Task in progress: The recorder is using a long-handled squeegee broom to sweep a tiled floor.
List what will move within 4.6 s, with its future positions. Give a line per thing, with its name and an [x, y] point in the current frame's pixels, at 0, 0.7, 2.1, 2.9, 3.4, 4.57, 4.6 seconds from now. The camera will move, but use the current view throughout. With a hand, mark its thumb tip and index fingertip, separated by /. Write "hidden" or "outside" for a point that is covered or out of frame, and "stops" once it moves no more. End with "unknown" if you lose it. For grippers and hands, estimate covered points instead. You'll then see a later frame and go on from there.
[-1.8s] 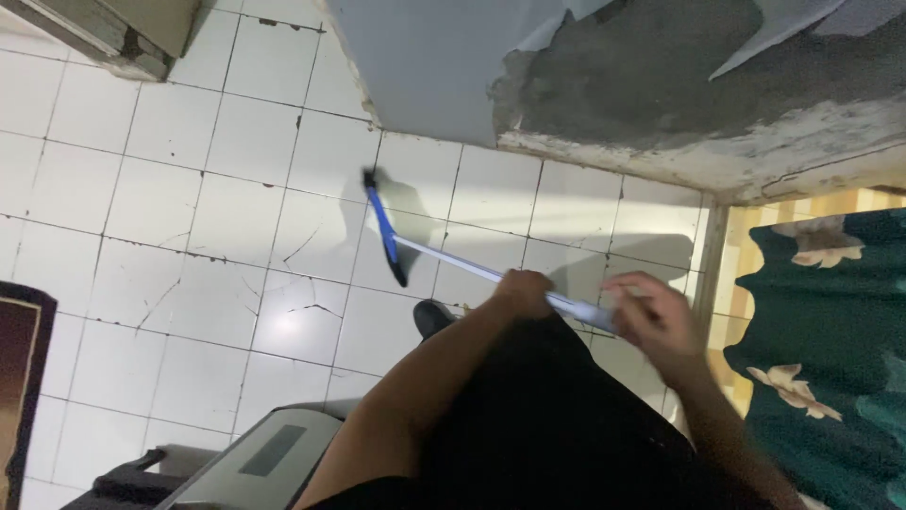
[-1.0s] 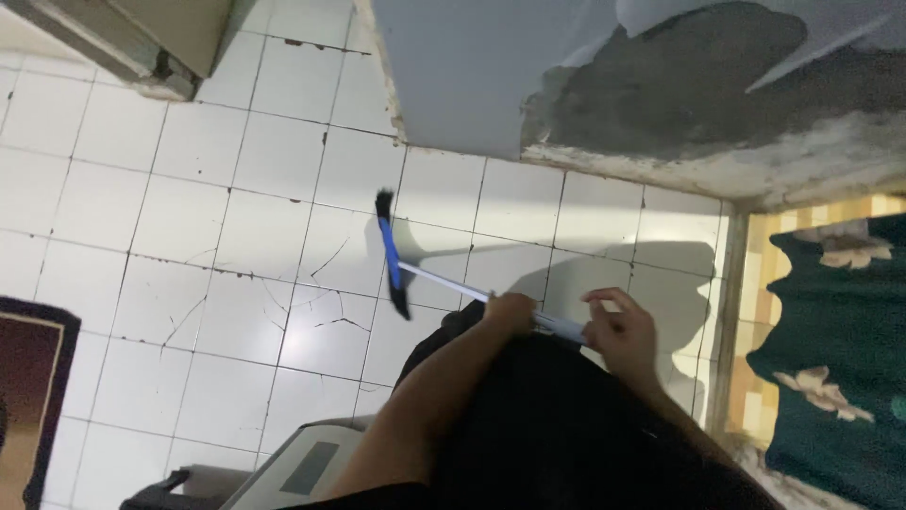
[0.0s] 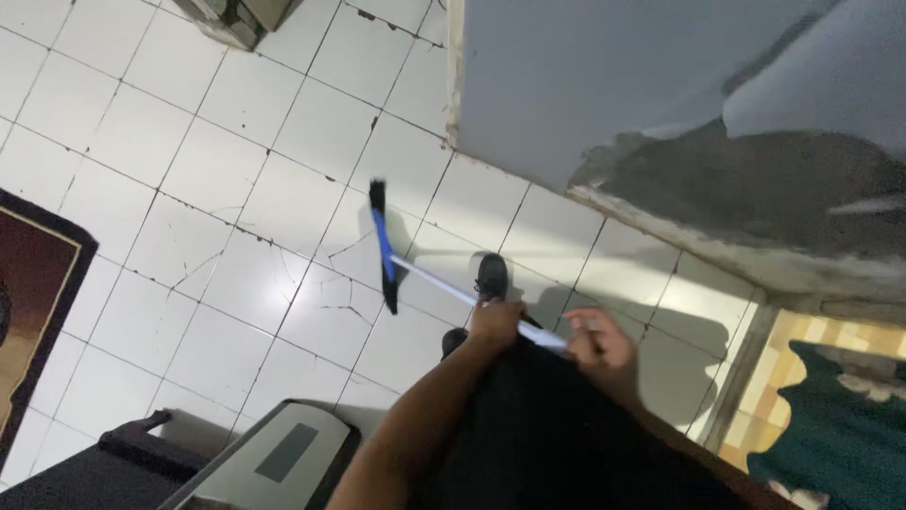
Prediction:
blue broom with long white handle: [447, 288] [421, 243] [348, 242] [280, 220] [299, 225] [354, 231] [354, 231]
left hand: [512, 318]/[518, 315] [501, 255]/[496, 261] [427, 277]/[437, 273] [375, 262]/[377, 256] [387, 267]/[390, 261] [440, 280]/[432, 283] [436, 275]/[429, 282]
right hand: [578, 324]/[569, 318] [552, 254]/[543, 245] [461, 252]/[456, 245] [382, 249]/[376, 246] [388, 249]/[383, 245] [443, 278]/[443, 262] [440, 274]/[438, 262]

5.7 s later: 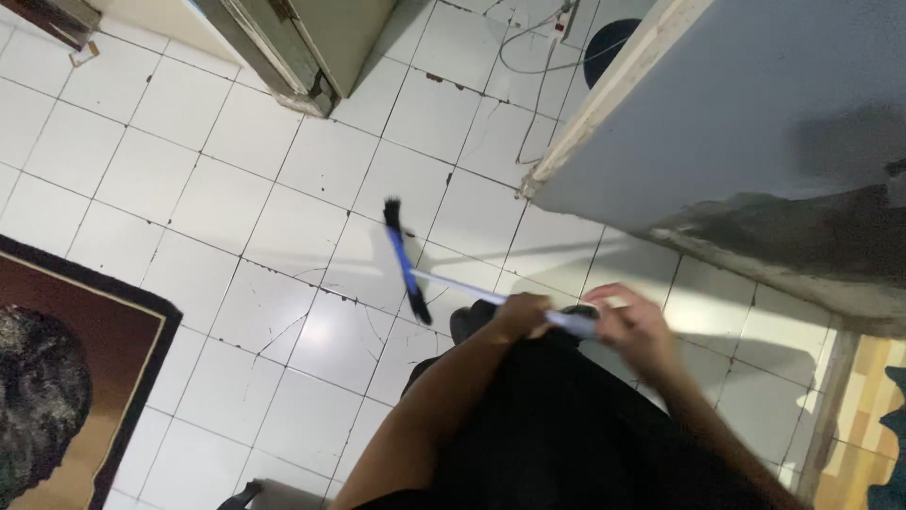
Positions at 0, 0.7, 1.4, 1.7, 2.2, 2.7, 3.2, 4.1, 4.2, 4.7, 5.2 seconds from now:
blue broom with long white handle: [474, 292] [423, 286] [469, 271] [447, 273] [495, 267] [524, 242] [549, 221] [606, 204] [580, 213] [574, 217] [593, 197]
left hand: [548, 317]/[549, 312] [513, 311]/[508, 312] [571, 303]/[553, 300] [530, 293]/[527, 298] [557, 295]/[565, 284] [592, 261]/[591, 259] [621, 236]/[615, 232] [671, 220]/[669, 215] [650, 229]/[648, 222] [644, 225]/[646, 222] [656, 205]/[658, 197]
right hand: [602, 303]/[592, 296] [561, 303]/[553, 303] [618, 293]/[612, 301] [583, 288]/[572, 285] [630, 267]/[620, 263] [685, 222]/[670, 222] [706, 198]/[692, 198] [787, 153]/[767, 155] [747, 171]/[731, 172] [741, 186]/[725, 184] [760, 147]/[744, 146]

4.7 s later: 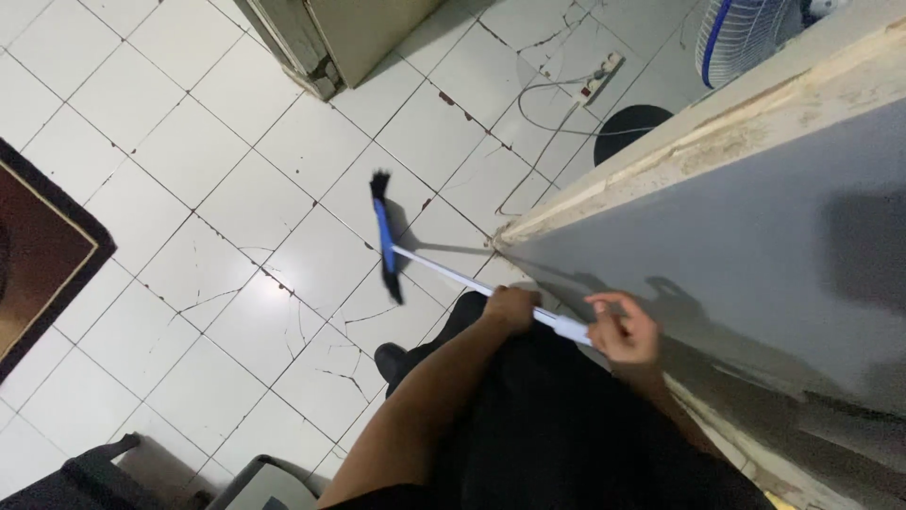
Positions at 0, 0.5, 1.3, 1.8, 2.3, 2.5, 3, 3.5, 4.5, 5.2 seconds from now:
blue broom with long white handle: [460, 279] [477, 269] [480, 267] [471, 281] [466, 273] [464, 271] [448, 276] [458, 279] [441, 280] [466, 279]
left hand: [533, 309]/[538, 306] [546, 295]/[552, 287] [557, 302]/[562, 290] [543, 309]/[549, 302] [541, 301]/[540, 296] [535, 294]/[535, 289] [518, 303]/[522, 302] [528, 310]/[529, 307] [513, 303]/[513, 302] [537, 309]/[541, 304]
right hand: [595, 313]/[586, 304] [610, 286]/[600, 279] [641, 282]/[628, 275] [618, 296]/[607, 289] [614, 296]/[603, 291] [601, 282]/[593, 276] [580, 300]/[571, 293] [597, 305]/[588, 298] [574, 306]/[564, 302] [616, 310]/[605, 300]

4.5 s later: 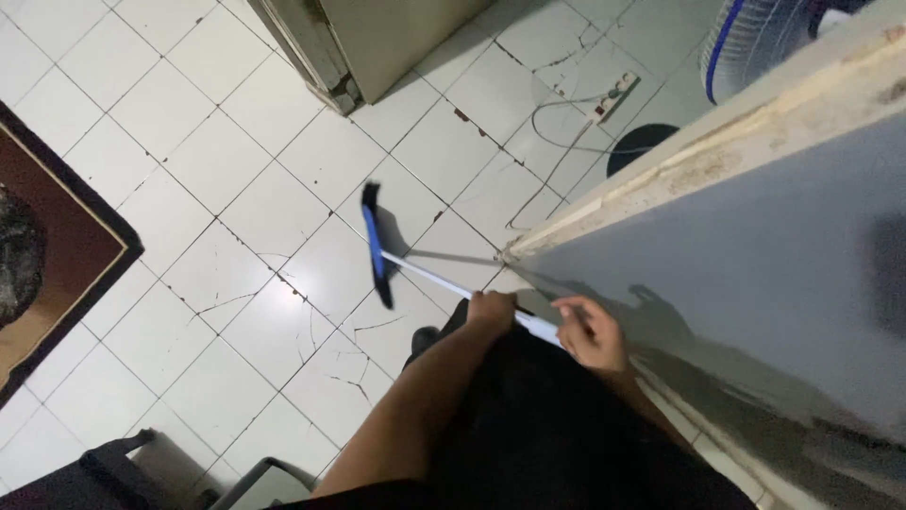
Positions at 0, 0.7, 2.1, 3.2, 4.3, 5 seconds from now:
blue broom with long white handle: [444, 285] [469, 285] [349, 252] [339, 265] [349, 283] [326, 256]
left hand: [516, 312]/[516, 311] [539, 320]/[544, 315] [429, 304]/[439, 289] [411, 322]/[420, 316] [415, 339]/[424, 334] [398, 305]/[407, 303]
right hand: [572, 318]/[563, 313] [614, 325]/[604, 314] [443, 290]/[439, 284] [423, 321]/[422, 314] [428, 331]/[427, 326] [405, 294]/[403, 290]

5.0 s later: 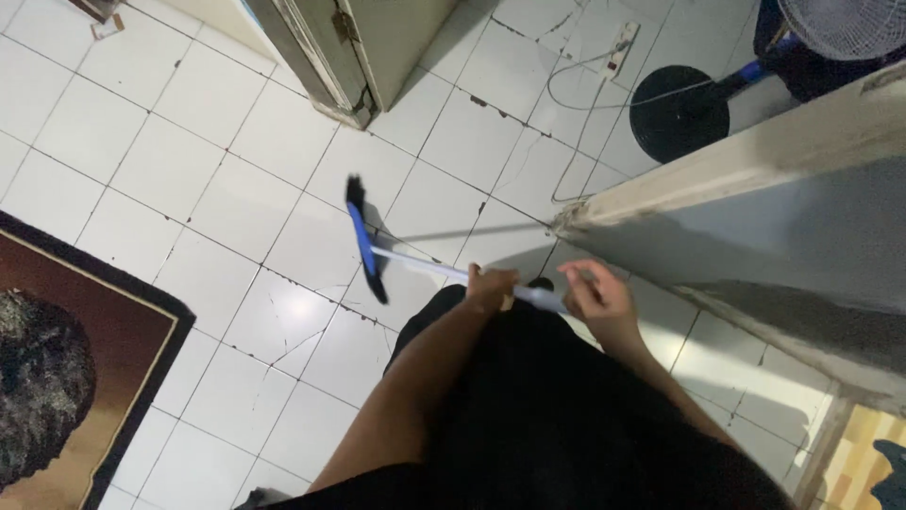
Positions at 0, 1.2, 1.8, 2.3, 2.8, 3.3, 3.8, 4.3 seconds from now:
blue broom with long white handle: [444, 272] [474, 263] [487, 282] [479, 276] [487, 283] [484, 280] [470, 282] [463, 291]
left hand: [513, 301]/[519, 297] [540, 292]/[546, 282] [558, 303]/[561, 296] [545, 300]/[550, 290] [559, 304]/[560, 298] [561, 301]/[571, 286] [539, 302]/[542, 296] [538, 301]/[543, 289]
right hand: [574, 281]/[563, 279] [617, 275]/[604, 272] [628, 281]/[617, 277] [602, 290]/[598, 277] [631, 288]/[619, 287] [626, 290]/[614, 287] [606, 284]/[597, 282] [598, 277]/[590, 269]

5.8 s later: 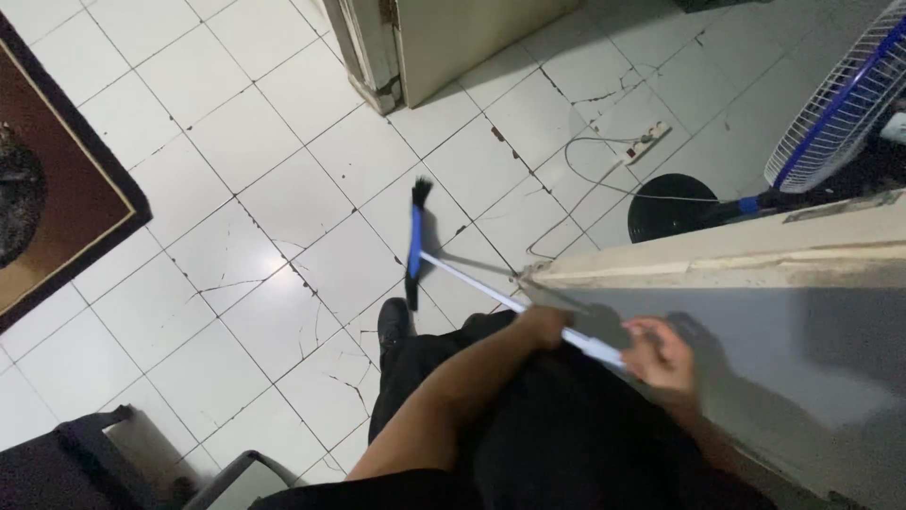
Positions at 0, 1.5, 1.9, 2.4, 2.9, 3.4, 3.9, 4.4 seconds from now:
blue broom with long white handle: [493, 293] [467, 288] [468, 289] [462, 298] [431, 291] [414, 284] [382, 266] [352, 261]
left hand: [555, 330]/[563, 321] [537, 318]/[542, 314] [531, 316]/[539, 307] [532, 327]/[539, 317] [498, 319]/[507, 310] [489, 327]/[498, 319] [453, 322]/[477, 303] [419, 318]/[441, 299]
right hand: [630, 334]/[626, 320] [610, 316]/[599, 311] [604, 309]/[594, 305] [603, 317]/[593, 311] [558, 314]/[548, 311] [549, 326]/[546, 315] [507, 324]/[506, 323] [457, 303]/[456, 300]

